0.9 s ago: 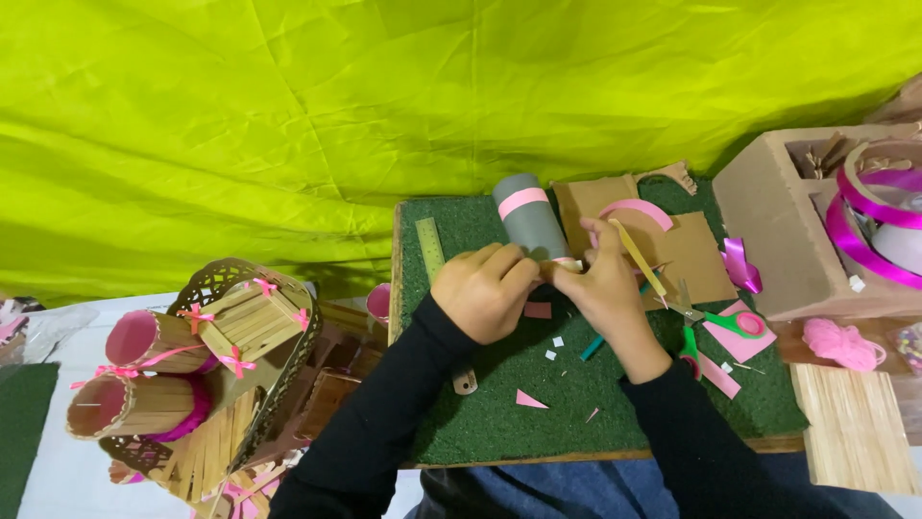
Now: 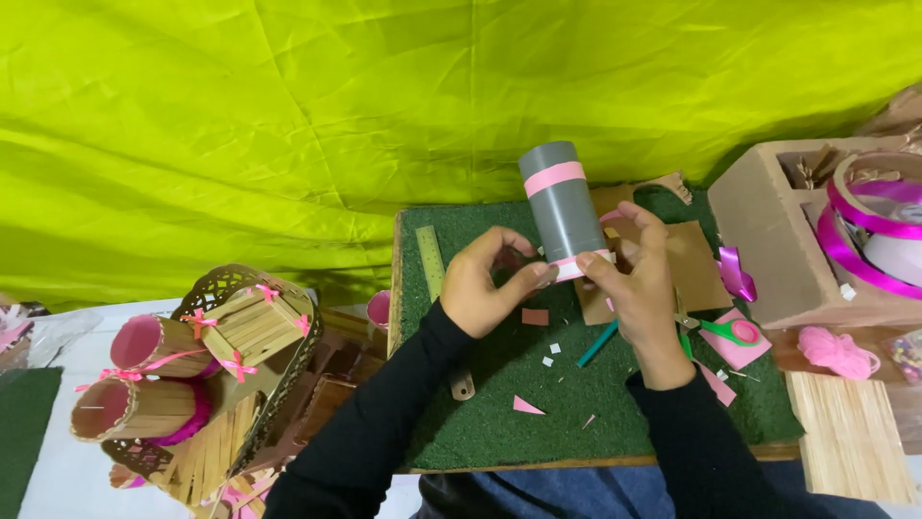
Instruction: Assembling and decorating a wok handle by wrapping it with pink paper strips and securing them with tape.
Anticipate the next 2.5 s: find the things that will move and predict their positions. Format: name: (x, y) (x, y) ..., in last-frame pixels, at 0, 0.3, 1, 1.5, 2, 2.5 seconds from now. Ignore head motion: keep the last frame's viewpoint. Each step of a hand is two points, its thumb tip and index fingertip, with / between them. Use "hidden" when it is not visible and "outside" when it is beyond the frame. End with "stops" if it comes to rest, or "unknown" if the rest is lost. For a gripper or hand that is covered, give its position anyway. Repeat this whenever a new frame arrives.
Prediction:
gray tube with pink paper bands: (563, 211) (549, 210) (511, 203) (479, 199) (476, 200) (494, 215)
white tape roll: (519, 274) (522, 299) (505, 283) (525, 265) (551, 262) (562, 287)
left hand: (542, 272)/(529, 254) (551, 247)/(502, 197) (517, 207)/(484, 192) (458, 196)/(487, 200) (460, 198)/(493, 212) (489, 228)/(501, 203)
right hand: (581, 253)/(625, 204) (572, 247)/(611, 199) (561, 259)/(570, 213) (549, 266)/(552, 246) (581, 266)/(583, 253) (590, 275)/(578, 290)

